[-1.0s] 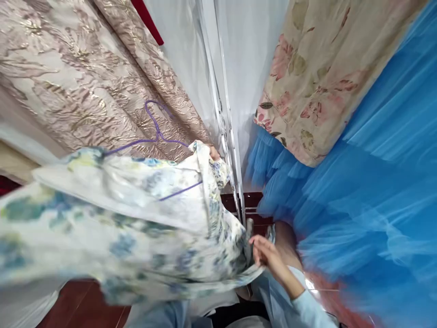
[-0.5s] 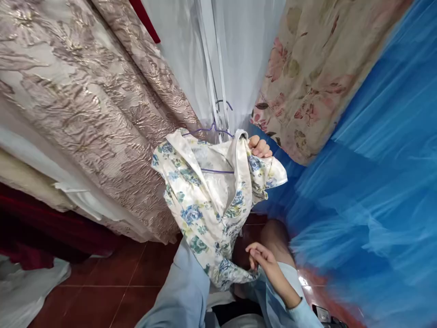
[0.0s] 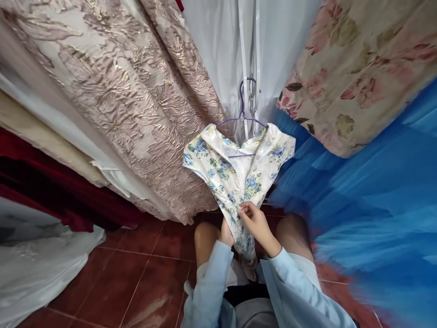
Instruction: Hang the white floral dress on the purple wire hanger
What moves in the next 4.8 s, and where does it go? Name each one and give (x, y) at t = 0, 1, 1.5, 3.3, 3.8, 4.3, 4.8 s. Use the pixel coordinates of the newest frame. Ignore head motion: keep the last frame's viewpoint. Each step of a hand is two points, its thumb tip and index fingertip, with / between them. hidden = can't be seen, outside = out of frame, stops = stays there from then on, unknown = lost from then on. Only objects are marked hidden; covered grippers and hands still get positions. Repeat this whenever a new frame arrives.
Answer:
white dress with blue floral print: (239, 180) (244, 174) (243, 179) (250, 193) (265, 212) (278, 189) (253, 182)
left hand: (229, 207)/(240, 205) (250, 218)/(251, 224) (254, 227)/(253, 236) (217, 164)/(217, 168) (252, 188)/(264, 185) (245, 190)/(233, 200) (196, 169)/(198, 168)
right hand: (239, 210)/(241, 208) (250, 208)/(252, 211) (250, 132)/(251, 133) (226, 185)/(228, 170) (262, 192)/(264, 194) (292, 133)/(296, 138) (273, 132)/(284, 136)

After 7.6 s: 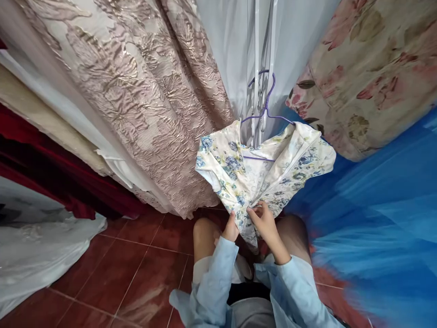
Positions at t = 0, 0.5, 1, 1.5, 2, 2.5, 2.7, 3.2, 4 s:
white dress with blue floral print: (258, 175) (261, 170) (261, 172) (267, 168) (257, 172) (266, 179) (268, 169) (261, 165) (288, 184)
right hand: (249, 209)/(254, 207) (254, 213)/(257, 221) (252, 216)/(257, 225) (260, 195)/(266, 199) (278, 123)/(278, 129) (276, 130)/(271, 137) (269, 140)/(265, 146) (257, 187)/(255, 195) (265, 228)/(262, 229)

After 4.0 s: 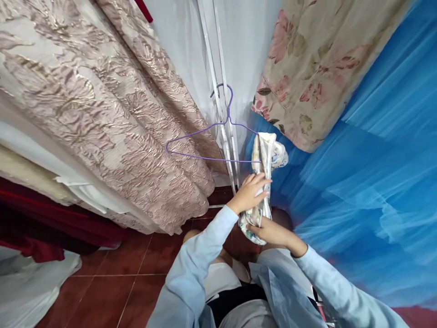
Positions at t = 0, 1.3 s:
white dress with blue floral print: (263, 180) (242, 171)
left hand: (269, 192)/(272, 181) (193, 176)/(197, 177)
right hand: (248, 226)/(246, 228) (270, 134)/(277, 138)

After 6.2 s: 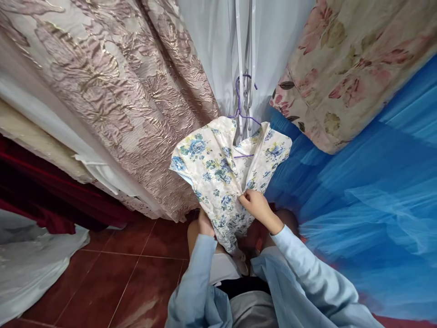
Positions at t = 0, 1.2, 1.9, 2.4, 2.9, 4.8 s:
white dress with blue floral print: (229, 175) (237, 169) (228, 162) (251, 171) (250, 222) (241, 172)
left hand: (205, 202)/(211, 197) (228, 172)/(229, 163) unknown
right hand: (240, 196)/(244, 203) (238, 139)/(238, 149) (229, 177)/(230, 185) (225, 189)/(230, 169) (239, 207)/(241, 207) (270, 134)/(273, 133)

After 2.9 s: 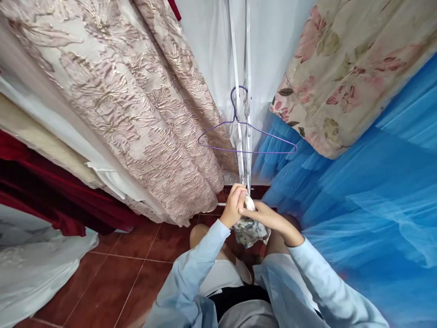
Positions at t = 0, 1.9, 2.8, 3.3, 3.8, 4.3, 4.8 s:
white dress with blue floral print: (251, 228) (242, 178) hidden hidden (243, 185) (250, 177) (253, 173)
left hand: (244, 192)/(247, 196) (210, 128)/(211, 117) unknown
right hand: (240, 212)/(242, 213) (269, 141)/(273, 139) (252, 242)/(228, 260) (264, 271)/(249, 271) (254, 212)/(253, 209) (243, 206)/(246, 209) (249, 211)/(252, 218)

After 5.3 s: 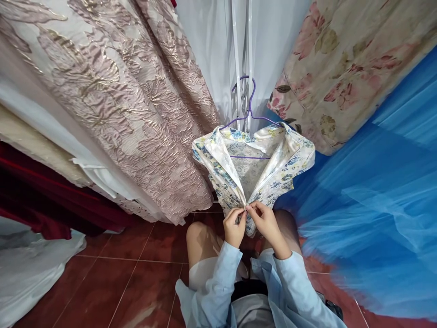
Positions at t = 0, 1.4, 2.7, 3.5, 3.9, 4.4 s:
white dress with blue floral print: (251, 169) (249, 172) (248, 164) (262, 164) (266, 158) (278, 173)
purple wire hanger: (249, 123) (249, 123) (249, 123) (249, 123) (249, 123) (262, 119)
left hand: (245, 212)/(247, 212) (260, 220)/(259, 226) (180, 133)/(184, 136) (224, 182)/(227, 187) (231, 176)/(228, 164) (218, 154)/(213, 147)
right hand: (246, 207)/(247, 213) (256, 129)/(253, 136) (238, 192)/(239, 198) (233, 198)/(232, 174) (251, 186)/(247, 167) (269, 177)/(271, 176)

